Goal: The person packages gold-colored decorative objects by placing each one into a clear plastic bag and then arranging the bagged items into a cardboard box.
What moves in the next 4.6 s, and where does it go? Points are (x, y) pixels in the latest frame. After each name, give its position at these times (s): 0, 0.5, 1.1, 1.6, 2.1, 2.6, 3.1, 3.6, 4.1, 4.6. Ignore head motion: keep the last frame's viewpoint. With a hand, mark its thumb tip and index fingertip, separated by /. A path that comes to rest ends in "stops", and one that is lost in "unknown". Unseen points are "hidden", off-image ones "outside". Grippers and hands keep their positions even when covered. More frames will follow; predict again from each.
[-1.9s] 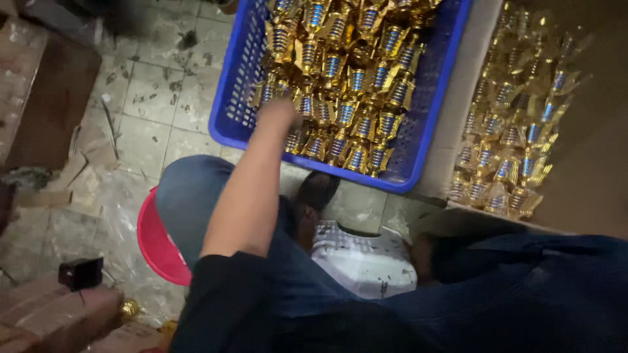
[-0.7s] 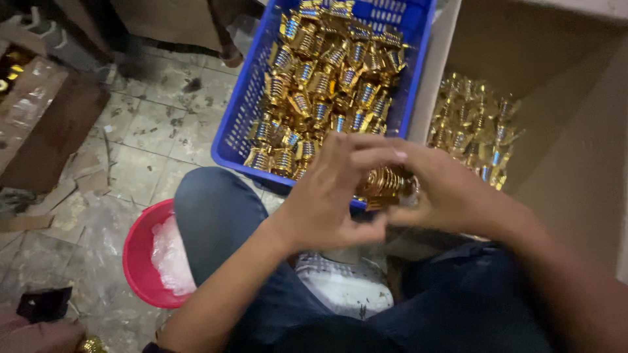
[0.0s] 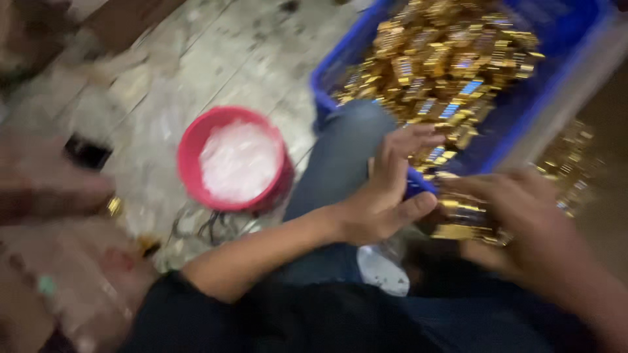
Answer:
gold trophy cup ornament: (465, 216) (491, 196) (521, 173) (617, 164) (595, 166) outside (627, 110) (538, 129) (489, 140) (517, 141)
clear plastic bag: hidden (225, 177) (297, 119) (562, 108) (552, 113) (548, 115) (527, 136) (543, 115) (519, 133) (534, 133)
left hand: (430, 197)/(439, 142) (230, 185)/(226, 175) (282, 120)/(264, 94) (513, 68)/(545, 75) (562, 94)/(564, 89) (498, 117)/(544, 104) (533, 146)/(570, 107) (517, 148)/(567, 109) (519, 140)/(567, 108) (526, 120)/(575, 95)

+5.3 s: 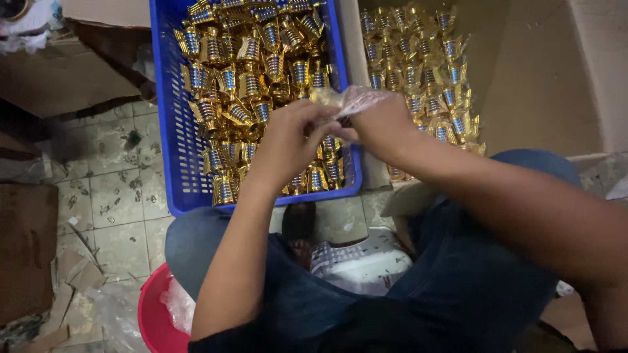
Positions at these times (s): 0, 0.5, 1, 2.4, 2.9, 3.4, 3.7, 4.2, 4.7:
gold trophy cup ornament: (332, 110) (299, 126) (340, 131) (354, 142) (361, 142) (365, 157) (374, 159) (363, 146) (372, 148)
clear plastic bag: (343, 106) (301, 114) (332, 112) (353, 128) (361, 125) (364, 141) (374, 141) (365, 132) (371, 133)
left hand: (336, 124)/(339, 112) (282, 90)/(269, 117) (289, 98)/(287, 113) (321, 103)/(341, 95) (352, 115)/(359, 74) (373, 133)/(372, 119) (373, 132)/(347, 138) (334, 99)/(344, 112) (370, 123)/(348, 84)
right hand: (341, 139)/(353, 113) (372, 149)/(368, 124) (379, 103)/(369, 107) (388, 83)/(376, 97) (361, 127)/(355, 107) (369, 130)/(386, 107) (382, 135)/(376, 113) (382, 112)/(377, 109) (369, 113)/(367, 108)

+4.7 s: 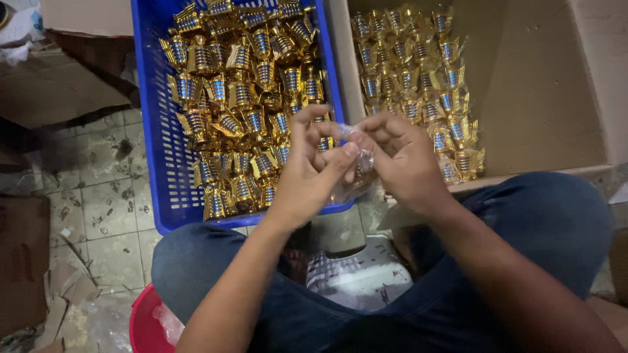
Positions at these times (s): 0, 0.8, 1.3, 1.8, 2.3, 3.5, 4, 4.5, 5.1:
gold trophy cup ornament: (358, 175) (346, 166) (340, 162) (367, 161) (327, 148) outside (459, 39) (446, 47) (446, 52)
clear plastic bag: (357, 159) (349, 152) (338, 155) (367, 153) (327, 142) outside (459, 39) (446, 47) (446, 52)
left hand: (354, 151)/(331, 108) (372, 165)/(362, 163) (338, 150)/(323, 157) (336, 139)/(326, 142) (280, 111)/(272, 126) (389, 180)/(390, 161) (346, 202)/(347, 182) (345, 192)/(342, 188) (326, 186)/(323, 164)
right hand: (355, 137)/(353, 131) (365, 134)/(362, 125) (344, 148)/(334, 142) (347, 147)/(344, 118) (349, 139)/(355, 142) (468, 10)/(437, 36) (447, 63)/(481, 40) (436, 70)/(452, 52) (454, 50)/(455, 52)

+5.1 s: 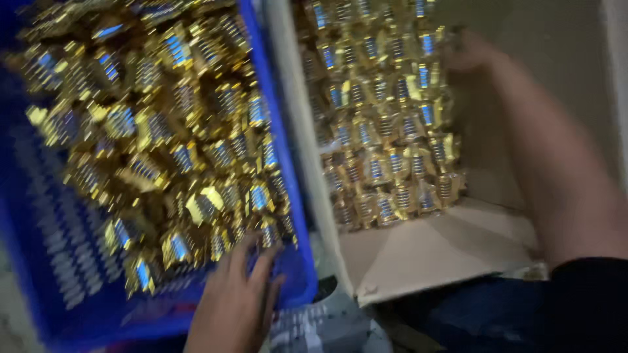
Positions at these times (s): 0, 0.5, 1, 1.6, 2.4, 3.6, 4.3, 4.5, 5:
gold trophy cup ornament: hidden hidden (126, 235) (139, 263) (439, 276) (340, 297) (381, 293) (401, 275) (399, 280)
clear plastic bag: hidden hidden hidden outside (294, 315) (257, 281) (319, 295) (318, 276) (314, 276)
left hand: (281, 279)/(277, 245) outside outside outside outside/(169, 336) (219, 314)/(244, 303) (281, 303)/(282, 292) (260, 293)/(275, 308) (238, 327)/(272, 289)
right hand: (444, 50)/(443, 52) (192, 234)/(177, 237) (177, 266)/(128, 248) (93, 291)/(84, 263) (427, 262)/(414, 273) (305, 308)/(321, 303) (349, 305)/(339, 291) (368, 282)/(354, 272) (381, 274)/(375, 271)

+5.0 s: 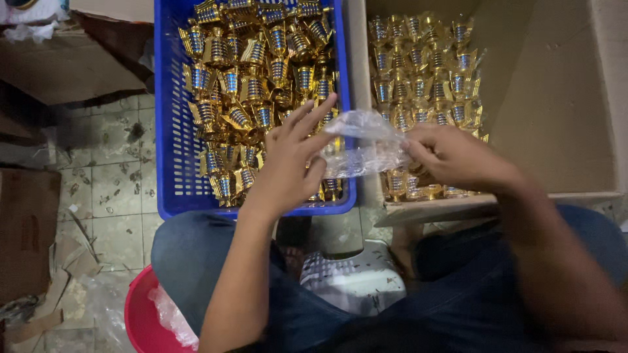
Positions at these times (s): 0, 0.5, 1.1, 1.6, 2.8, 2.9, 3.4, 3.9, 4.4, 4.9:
gold trophy cup ornament: (420, 167) (381, 169) hidden hidden (317, 170) (334, 162) (342, 158) (358, 175) (367, 177) (366, 184)
clear plastic bag: (363, 144) (348, 157) (375, 144) (376, 141) (316, 164) (328, 144) (336, 136) (360, 161) (364, 146) (368, 174)
left hand: (314, 161)/(338, 139) (339, 182)/(364, 124) (358, 201)/(391, 142) (350, 185)/(381, 143) (276, 146)/(279, 104) (301, 147)/(272, 88) (328, 132)/(335, 117) (318, 133)/(341, 143) (354, 156)/(356, 143) (339, 138)/(361, 147)
right hand: (408, 153)/(403, 162) (371, 192)/(374, 139) (364, 168)/(347, 157) (364, 162)/(362, 136) (329, 157)/(330, 140) (353, 134)/(351, 132) (375, 111)/(369, 131) (413, 142)/(382, 119) (435, 103)/(395, 114) (410, 115)/(396, 120)

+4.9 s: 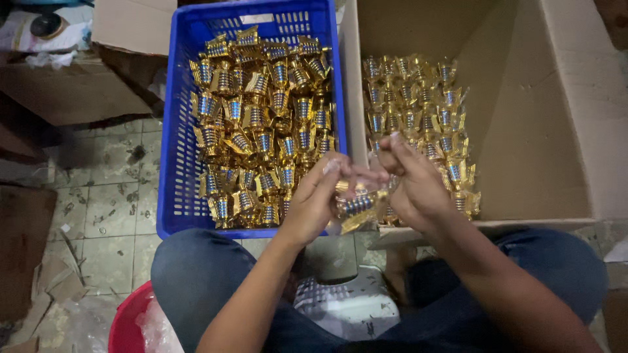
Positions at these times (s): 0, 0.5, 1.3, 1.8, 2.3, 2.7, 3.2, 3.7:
gold trophy cup ornament: (357, 206) (356, 214) (358, 218) (358, 202) (360, 199) (346, 206) (352, 180) (371, 166)
clear plastic bag: (359, 196) (356, 197) (360, 206) (364, 192) (362, 192) (350, 198) (353, 173) (369, 162)
left hand: (332, 162)/(352, 171) (350, 184)/(369, 166) (364, 195)/(352, 198) (352, 178)/(340, 185) (356, 173)/(342, 177) (351, 174)/(336, 181) (320, 161)/(314, 166) (347, 182)/(340, 186)
right hand: (398, 144)/(385, 148) (364, 178)/(359, 157) (357, 164)/(357, 162) (358, 189)/(346, 176) (366, 174)/(352, 146) (351, 189)/(352, 174) (372, 159)/(371, 161) (355, 195)/(370, 155)

